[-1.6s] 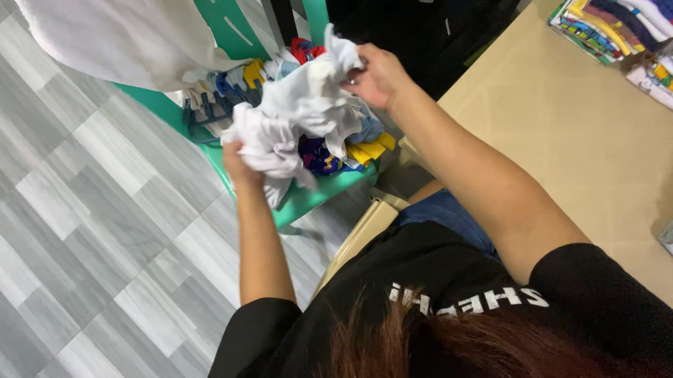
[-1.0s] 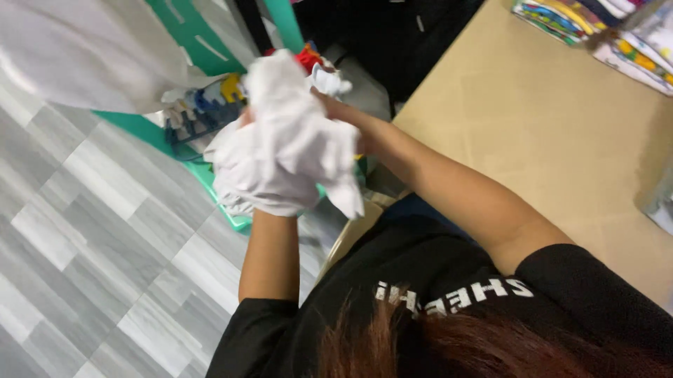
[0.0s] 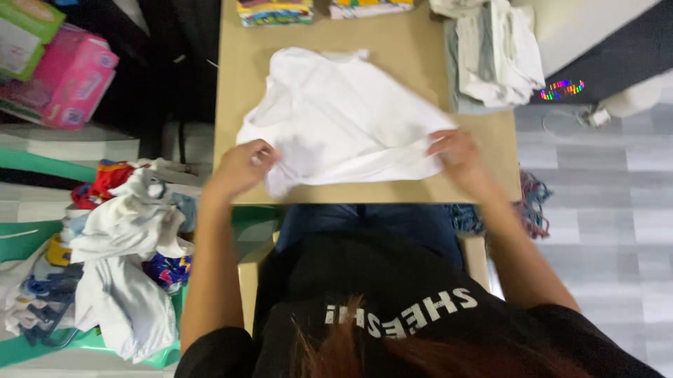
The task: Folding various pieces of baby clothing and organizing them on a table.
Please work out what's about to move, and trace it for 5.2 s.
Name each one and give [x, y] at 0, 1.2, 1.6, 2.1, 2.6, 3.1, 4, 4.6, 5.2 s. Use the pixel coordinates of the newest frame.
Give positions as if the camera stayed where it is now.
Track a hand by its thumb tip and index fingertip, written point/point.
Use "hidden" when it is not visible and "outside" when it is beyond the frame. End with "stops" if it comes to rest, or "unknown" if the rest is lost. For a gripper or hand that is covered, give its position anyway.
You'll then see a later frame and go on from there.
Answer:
white baby T-shirt: [331, 121] [327, 116] [328, 117] [292, 122] [347, 139] [364, 145] [367, 145] [396, 179] [398, 61]
left hand: [276, 151]/[274, 151] [401, 150]/[399, 146] [402, 156]/[397, 155] [305, 106]/[316, 103] [323, 153]/[321, 126] [315, 143]/[317, 124] [298, 122]/[326, 111] [334, 151]/[349, 127] [316, 150]/[314, 141]
right hand: [441, 156]/[436, 149] [402, 153]/[405, 144] [404, 152]/[404, 151] [482, 152]/[485, 155] [420, 101]/[417, 95] [423, 137]/[405, 133] [447, 158]/[423, 140] [403, 206]/[391, 188] [457, 118]/[461, 110]

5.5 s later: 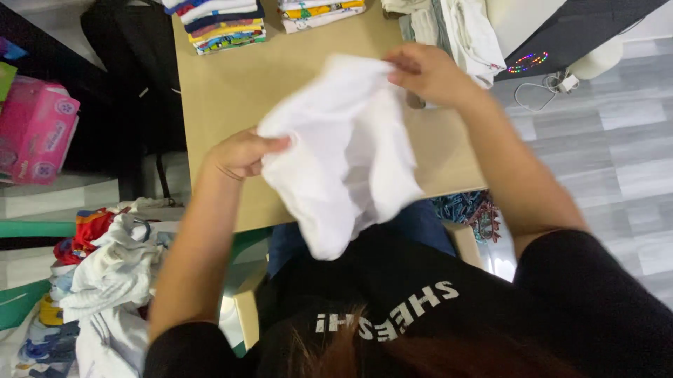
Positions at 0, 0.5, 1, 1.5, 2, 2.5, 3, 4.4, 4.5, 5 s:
white baby T-shirt: [339, 152] [312, 142] [311, 150] [338, 151] [358, 139] [320, 137] [367, 133] [334, 144] [320, 142] [323, 126]
left hand: [293, 153]/[308, 148] [310, 158]/[316, 108] [293, 142]/[308, 107] [311, 144]/[325, 127] [310, 130]/[309, 120] [278, 84]/[276, 66] [329, 131]/[331, 129] [301, 134]/[314, 115] [258, 121]/[285, 103] [174, 115]/[188, 105]
right hand: [391, 92]/[389, 75] [348, 133]/[327, 136] [334, 157]/[315, 153] [413, 102]/[375, 102] [430, 114]/[416, 81] [370, 171]/[382, 156] [395, 129]/[369, 93] [347, 173]/[353, 165] [341, 175]/[351, 158] [415, 114]/[418, 107]

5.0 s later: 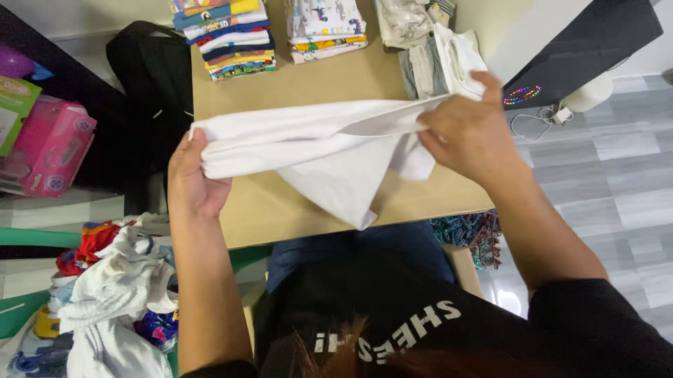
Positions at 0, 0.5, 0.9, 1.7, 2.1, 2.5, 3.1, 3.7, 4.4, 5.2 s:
white baby T-shirt: [331, 147] [202, 129] [318, 162] [312, 142] [329, 178] [328, 186] [327, 176] [306, 152] [302, 135] [305, 138]
left hand: [197, 132]/[209, 124] [61, 244]/[58, 230] [349, 256]/[349, 240] [212, 195]/[215, 193] [236, 198]/[227, 201] [236, 133]/[231, 138] [181, 169]/[184, 171] [219, 129]/[204, 110] [295, 199]/[295, 192] [345, 195]/[347, 185]
right hand: [416, 138]/[418, 132] [313, 82]/[315, 42] [409, 131]/[405, 117] [420, 168]/[426, 161] [412, 168]/[413, 164] [347, 88]/[348, 85] [470, 91]/[478, 90] [376, 74]/[378, 64] [382, 202]/[376, 193] [366, 206]/[370, 202]

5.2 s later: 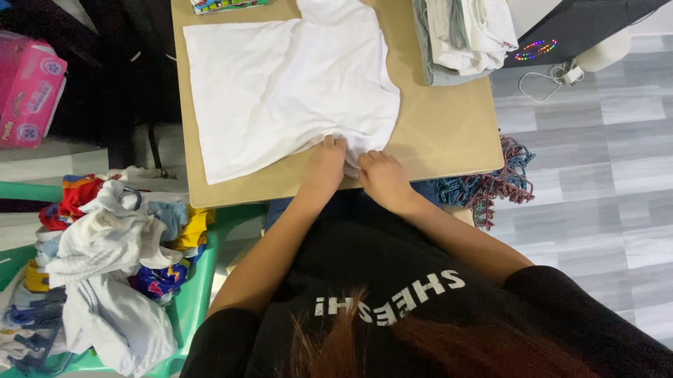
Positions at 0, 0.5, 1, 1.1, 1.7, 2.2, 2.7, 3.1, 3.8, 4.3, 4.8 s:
white baby T-shirt: [294, 92] [294, 88] [295, 88] [295, 87] [296, 100] [300, 133] outside [324, 121] [315, 112] [366, 113] [381, 82]
left hand: [338, 158]/[340, 147] [326, 163]/[326, 161] [328, 162]/[327, 154] [332, 167]/[328, 160] [205, 183]/[206, 174] [141, 117]/[132, 112] outside [220, 199]/[224, 188] [260, 162]/[257, 154] [314, 145]/[311, 138] [369, 125]/[356, 119]
right hand: [360, 171]/[364, 167] [371, 160]/[374, 156] [358, 172]/[358, 134] [369, 158]/[356, 139] [390, 172]/[363, 155] [449, 77]/[445, 67] outside [426, 176]/[411, 170] [343, 137]/[335, 104] [346, 92]/[346, 89] [410, 25]/[437, 30]

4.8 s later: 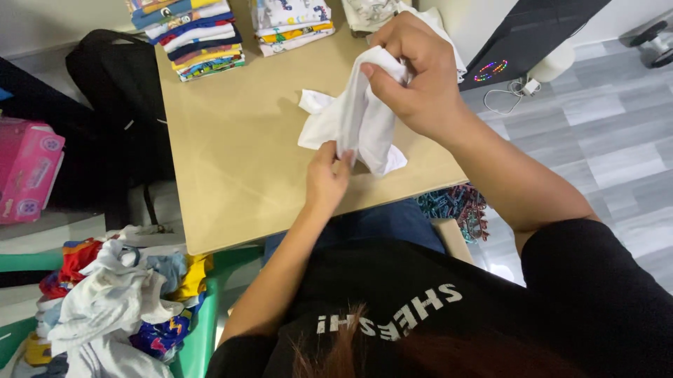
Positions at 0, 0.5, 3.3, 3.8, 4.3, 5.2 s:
white baby T-shirt: [357, 116] [333, 130] [336, 35] [331, 58] [327, 82] [281, 162]
left hand: [352, 153]/[340, 150] [232, 96]/[237, 90] unknown
right hand: [371, 69]/[394, 70] [409, 152]/[413, 135] outside unknown

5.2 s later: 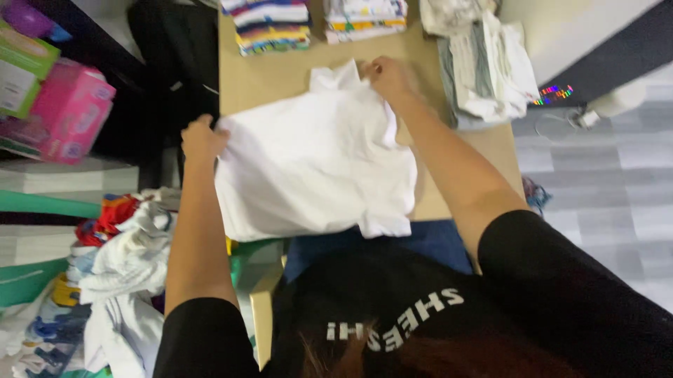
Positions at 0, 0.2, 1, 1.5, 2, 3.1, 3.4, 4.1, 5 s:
white baby T-shirt: [319, 163] [321, 170] [330, 148] [329, 145] [342, 130] [336, 159] [342, 164] [340, 166] [337, 152]
left hand: [226, 132]/[211, 119] [234, 140]/[222, 129] [309, 167]/[291, 134] [251, 216]/[241, 214] [223, 156]/[225, 151] [248, 230]/[253, 217] [240, 229]/[241, 226] [239, 241]/[245, 236] [246, 179]/[239, 188]
right hand: [364, 72]/[368, 72] [351, 87]/[360, 83] [422, 163]/[437, 169] [401, 223]/[399, 210] [462, 130]/[462, 128] [415, 243]/[397, 237] [433, 249]/[410, 239] [431, 234]/[419, 226] [420, 171]/[423, 178]

